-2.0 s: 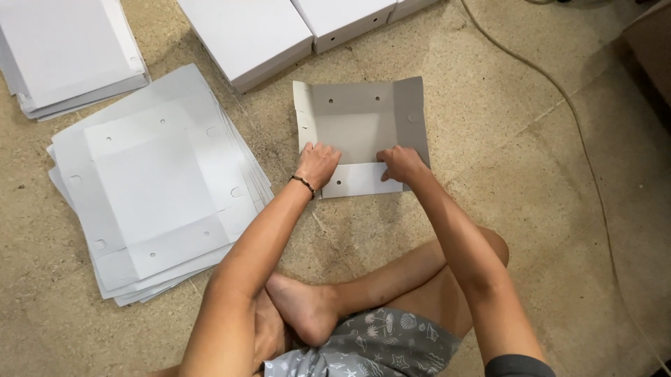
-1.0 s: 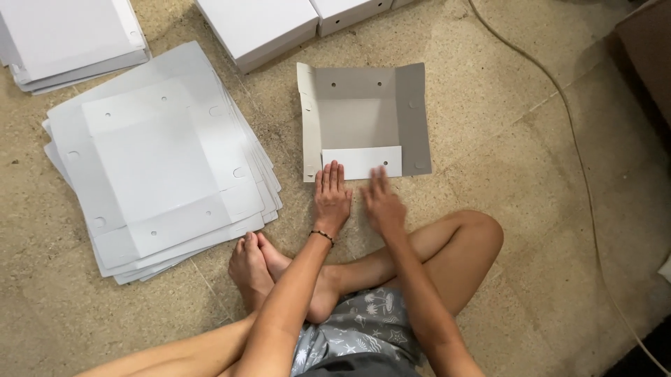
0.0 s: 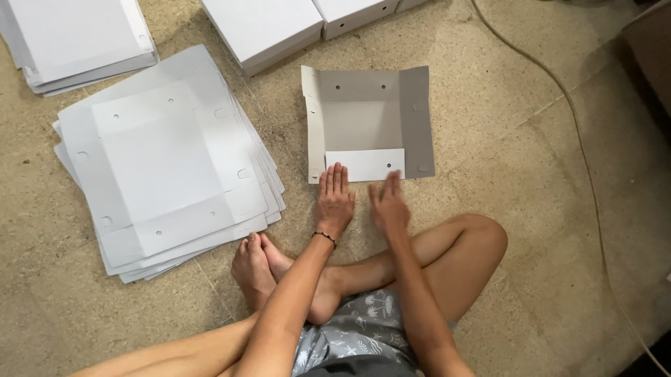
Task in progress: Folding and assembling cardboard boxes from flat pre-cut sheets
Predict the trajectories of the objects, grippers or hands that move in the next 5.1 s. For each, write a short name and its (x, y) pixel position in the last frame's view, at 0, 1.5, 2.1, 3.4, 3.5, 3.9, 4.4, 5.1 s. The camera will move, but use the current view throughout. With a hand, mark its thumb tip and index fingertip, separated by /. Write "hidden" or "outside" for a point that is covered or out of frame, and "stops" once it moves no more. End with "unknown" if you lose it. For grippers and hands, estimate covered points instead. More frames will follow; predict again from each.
grey and white cardboard box blank: (365, 125) (367, 126) (365, 126) (368, 122) (359, 126) (363, 143) (328, 140) (302, 134)
left hand: (353, 191)/(344, 166) (349, 188)/(345, 168) (354, 192)/(343, 168) (359, 160)/(314, 149) (349, 169)/(314, 143) (352, 174)/(315, 135) (307, 144)/(287, 105) (267, 185)/(250, 179)
right hand: (369, 184)/(388, 172) (341, 200)/(345, 181) (382, 182)/(399, 173) (393, 177)/(413, 176) (370, 194)/(379, 189) (422, 175)/(418, 173) (375, 209)/(374, 211) (368, 175)/(374, 169)

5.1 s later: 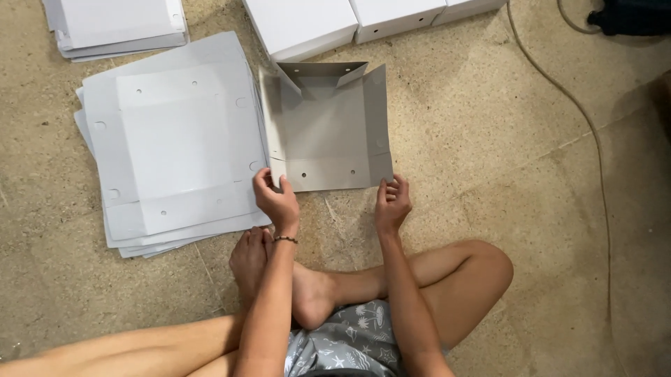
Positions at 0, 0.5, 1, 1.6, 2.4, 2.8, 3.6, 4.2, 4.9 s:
grey and white cardboard box blank: (325, 130) (338, 138) (342, 137) (344, 131) (344, 135) (340, 137) (350, 140) (346, 140) (343, 146)
left hand: (283, 177)/(268, 168) (311, 176)/(304, 162) (305, 161)/(300, 151) (301, 196)/(317, 172) (313, 163)/(317, 150) (329, 196)/(319, 173) (332, 200)/(327, 174) (335, 200)/(325, 174) (334, 204)/(340, 183)
right hand: (384, 180)/(392, 175) (373, 191)/(381, 175) (384, 193)/(394, 160) (357, 209)/(361, 188) (365, 169)/(368, 150) (363, 173)/(370, 169) (324, 198)/(342, 178) (347, 197)/(374, 182) (336, 206)/(357, 184)

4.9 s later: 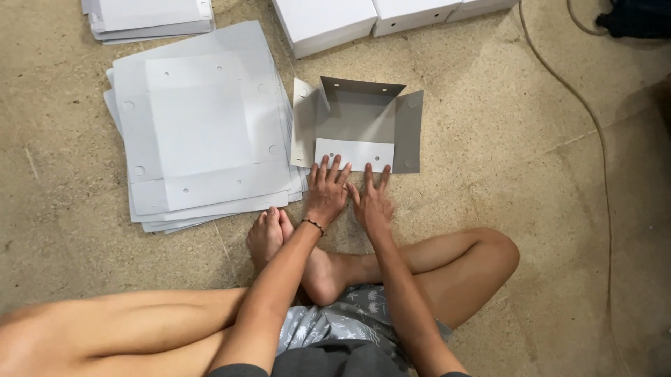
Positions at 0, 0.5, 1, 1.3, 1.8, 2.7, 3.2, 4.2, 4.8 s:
grey and white cardboard box blank: (356, 127) (353, 130) (363, 145) (375, 155) (378, 148) (374, 146) (377, 141) (378, 136) (367, 137)
left hand: (344, 185)/(352, 164) (343, 189)/(352, 168) (336, 172)/(342, 164) (284, 79)/(284, 78) (340, 156)/(349, 139) (324, 163)/(319, 162) (335, 139)/(333, 122) (363, 132)/(359, 106) (391, 193)/(391, 174)
right hand: (347, 184)/(369, 165) (350, 187)/(366, 167) (361, 216)/(370, 192) (417, 197)/(428, 183) (413, 173)/(414, 169) (419, 180)/(417, 183) (426, 160)/(431, 156) (450, 163)/(456, 162) (411, 180)/(410, 185)

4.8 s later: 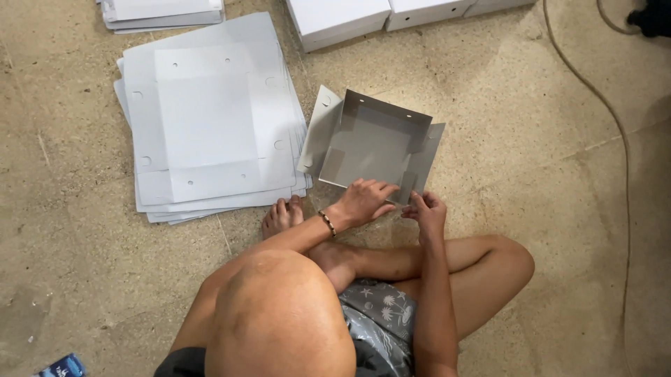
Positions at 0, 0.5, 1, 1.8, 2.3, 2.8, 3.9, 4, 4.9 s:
right hand: (415, 194)/(414, 198) (410, 190)/(410, 194) (412, 190)/(411, 196) (407, 191)/(406, 199) (406, 192)/(406, 201) (407, 191)/(406, 207) (400, 195)/(398, 207) (403, 195)/(399, 201) (409, 192)/(399, 202)

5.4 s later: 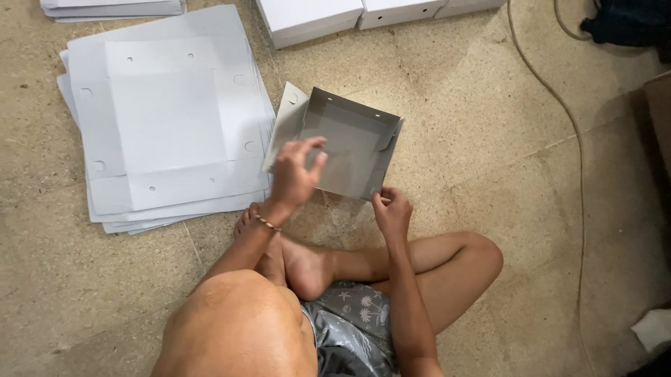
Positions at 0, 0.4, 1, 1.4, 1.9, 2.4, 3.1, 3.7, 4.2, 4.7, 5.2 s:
grey and white cardboard box blank: (341, 143) (335, 146) (352, 142) (349, 137) (349, 134) (348, 132) (349, 133) (351, 132) (348, 144) (352, 153) (347, 158)
left hand: (323, 155)/(325, 141) (279, 160)/(264, 141) (297, 175)/(292, 166) (302, 179)/(298, 169) (311, 179)/(306, 168) (312, 177)/(300, 167) (313, 179)/(302, 170) (313, 173)/(310, 167) (303, 180)/(301, 169) (302, 184)/(300, 169) (308, 143)/(280, 114)
right hand: (376, 194)/(382, 190) (382, 193)/(383, 199) (368, 184)/(372, 181) (310, 186)/(315, 182) (314, 181)/(319, 179) (316, 182)/(320, 177) (321, 187)/(319, 173) (322, 186)/(321, 175) (362, 196)/(359, 179) (392, 197)/(391, 191) (354, 206)/(347, 226)

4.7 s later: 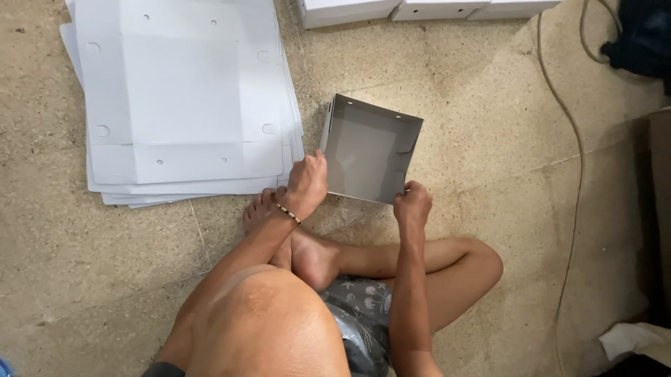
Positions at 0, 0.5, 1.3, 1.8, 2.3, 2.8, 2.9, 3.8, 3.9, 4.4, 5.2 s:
grey and white cardboard box blank: (370, 149) (373, 155) (389, 129) (397, 125) (388, 138) (388, 146) stops
left hand: (317, 174)/(316, 158) (338, 135)/(314, 101) (354, 158)/(339, 127) (333, 155)/(346, 134) (338, 158)/(342, 162) (362, 143)/(360, 140) (361, 144)/(360, 143) (354, 152)/(358, 149) (355, 161)/(353, 158) (341, 161)/(336, 150) (398, 210)/(391, 186)
right hand: (403, 197)/(403, 191) (372, 204)/(358, 222) (357, 201)/(359, 197) (396, 184)/(419, 170) (392, 190)/(393, 187) (389, 181)/(397, 157) (388, 179)/(396, 155) (384, 187)/(395, 161) (381, 189)/(398, 169) (408, 202)/(410, 206) (426, 193)/(421, 197)

